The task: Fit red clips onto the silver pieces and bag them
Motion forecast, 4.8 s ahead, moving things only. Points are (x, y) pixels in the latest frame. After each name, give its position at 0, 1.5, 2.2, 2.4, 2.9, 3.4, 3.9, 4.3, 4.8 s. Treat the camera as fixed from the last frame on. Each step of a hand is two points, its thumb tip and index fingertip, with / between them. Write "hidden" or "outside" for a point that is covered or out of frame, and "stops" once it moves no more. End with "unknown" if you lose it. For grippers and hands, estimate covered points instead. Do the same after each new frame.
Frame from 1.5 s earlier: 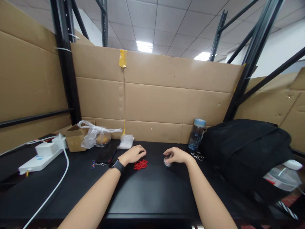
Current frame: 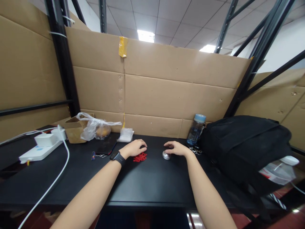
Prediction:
round silver piece: (165, 153) (158, 141) (155, 140) (155, 140) (154, 140) (154, 140) (152, 148) (152, 149) (148, 145)
small red clip: hidden (149, 139) (153, 140) (153, 140) (152, 140) (154, 140) (153, 146) (152, 146) (148, 143)
left hand: (146, 149)/(147, 149) (149, 140)/(151, 140) (152, 140)/(152, 141) (151, 140)/(152, 141) (151, 141)/(152, 141) (152, 141)/(153, 142) (154, 151)/(154, 146) (151, 146)/(151, 146) (146, 146)/(145, 147)
right hand: (166, 153)/(164, 146) (158, 148)/(157, 139) (154, 148)/(154, 137) (153, 148)/(153, 137) (153, 147)/(154, 138) (154, 142)/(154, 143) (155, 145)/(155, 146) (154, 145)/(154, 146) (164, 154)/(162, 148)

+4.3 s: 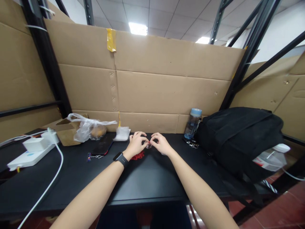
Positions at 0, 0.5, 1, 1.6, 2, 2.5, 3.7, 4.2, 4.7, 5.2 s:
round silver piece: hidden (163, 151) (163, 150) (161, 147) (153, 137) (151, 136) (149, 137) (149, 138) (150, 146) (152, 143)
small red clip: hidden hidden hidden hidden (146, 137) (148, 136) (148, 137) (149, 137) (151, 142) (152, 141)
left hand: (148, 143)/(148, 143) (143, 143)/(143, 144) (142, 149)/(144, 151) (140, 147)/(140, 148) (145, 137)/(146, 136) (147, 136)/(147, 137) (148, 137)/(149, 138) (148, 138)/(149, 137) (151, 146)/(151, 142) (150, 144)/(152, 143)
right hand: (151, 142)/(151, 142) (161, 150)/(159, 144) (165, 156)/(161, 148) (164, 152)/(160, 145) (154, 144)/(153, 135) (152, 142)/(152, 132) (150, 142)/(151, 138) (150, 138)/(151, 140) (153, 141)/(152, 143) (153, 141)/(152, 142)

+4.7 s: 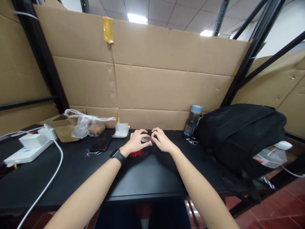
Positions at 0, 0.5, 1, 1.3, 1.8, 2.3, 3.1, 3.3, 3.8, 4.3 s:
round silver piece: (144, 140) (144, 140) (144, 140) (144, 140) (144, 140) (144, 140) (144, 140) (144, 140) (142, 140) (146, 133)
round silver piece: (150, 142) (152, 140) (154, 141) (154, 141) (154, 141) (154, 141) (154, 141) (154, 142) (154, 143) (153, 132)
small red clip: (151, 139) (152, 137) (155, 138) (155, 138) (155, 138) (155, 138) (154, 139) (154, 139) (154, 140) (154, 131)
small clear plastic bag: hidden hidden hidden hidden (120, 132) (129, 132) (144, 131) stops
left hand: (150, 143)/(151, 138) (149, 141)/(151, 140) (141, 139)/(144, 133) (130, 134)/(134, 127) (119, 138)/(120, 136) unknown
right hand: (153, 138)/(152, 140) (152, 138)/(152, 138) (156, 136)/(156, 138) (157, 137)/(157, 139) (157, 138)/(156, 136) (157, 138)/(156, 135) (155, 140)/(151, 136) (155, 140)/(152, 141) (155, 142)/(154, 143) (154, 131)/(154, 132)

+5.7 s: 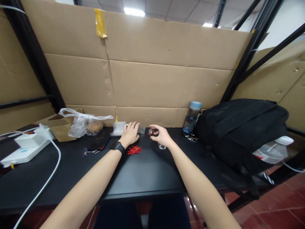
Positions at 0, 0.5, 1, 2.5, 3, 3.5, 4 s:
round silver piece: (151, 132) (152, 133) (151, 136) (142, 134) (144, 134) (143, 136) (142, 137)
round silver piece: (152, 132) (154, 133) (152, 136) (146, 132) (147, 134) stops
small clear plastic bag: (142, 130) (144, 132) (143, 133) (144, 136) (145, 134) (145, 133) (144, 136)
left hand: (138, 134)/(141, 123) (143, 140)/(147, 136) (146, 142)/(148, 140) (143, 141)/(144, 143) (141, 136)/(141, 136) (139, 135)/(139, 130) (142, 140)/(142, 137)
right hand: (151, 137)/(149, 126) (155, 138)/(152, 127) (151, 139)/(151, 136) (145, 135)/(145, 131) (149, 136)/(148, 135) (150, 134)/(148, 129) (148, 138)/(147, 136)

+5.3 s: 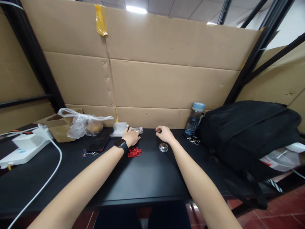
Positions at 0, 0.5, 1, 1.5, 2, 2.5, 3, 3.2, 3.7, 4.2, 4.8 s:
round silver piece: (163, 147) (163, 147) (163, 146) (162, 147) (159, 140) (155, 135) (146, 133) (145, 134) (144, 134) (143, 135) (146, 141)
small red clip: hidden hidden hidden (138, 149) (137, 140) (140, 136) (144, 134) (143, 135) (144, 135) (145, 135) (147, 139)
left hand: (140, 137)/(140, 134) (140, 142)/(141, 143) (137, 148)/(137, 148) (139, 148)/(138, 148) (139, 135)/(138, 137) (142, 137)/(140, 135) (144, 134)/(145, 135) (144, 135)/(144, 135) (143, 135)/(144, 136) (144, 135)/(144, 136) (147, 142)/(148, 137)
right hand: (157, 133)/(155, 131) (160, 145)/(159, 138) (165, 152)/(163, 145) (165, 151)/(164, 145) (161, 145)/(160, 138) (156, 141)/(155, 135) (145, 140)/(146, 131) (145, 140)/(145, 131) (145, 140)/(146, 136) (146, 137)/(144, 136) (149, 139)/(148, 140)

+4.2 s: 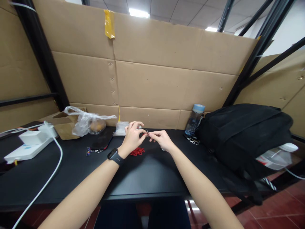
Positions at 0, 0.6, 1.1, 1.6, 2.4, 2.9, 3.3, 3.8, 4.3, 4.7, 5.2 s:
round silver piece: (147, 134) (149, 140) (151, 143) stops
round silver piece: hidden hidden hidden (164, 147) (162, 143) (157, 137) (153, 133) (149, 133) stops
small red clip: (148, 134) (150, 138) (153, 140) (152, 140) (152, 140) (152, 140) hidden hidden hidden hidden hidden
left hand: (147, 134)/(147, 135) (149, 141)/(150, 137) (145, 147)/(143, 147) (144, 150)/(143, 150) (144, 149)/(143, 150) (147, 136)/(147, 138) (147, 133)/(146, 134) stops
right hand: (149, 136)/(147, 135) (152, 138)/(150, 139) (154, 140)/(154, 142) (166, 153)/(163, 144) (163, 147)/(164, 143) (157, 144)/(157, 137) (152, 138)/(152, 132) (149, 139)/(149, 131) (148, 140)/(150, 134) (147, 139)/(149, 133) (149, 136)/(149, 137)

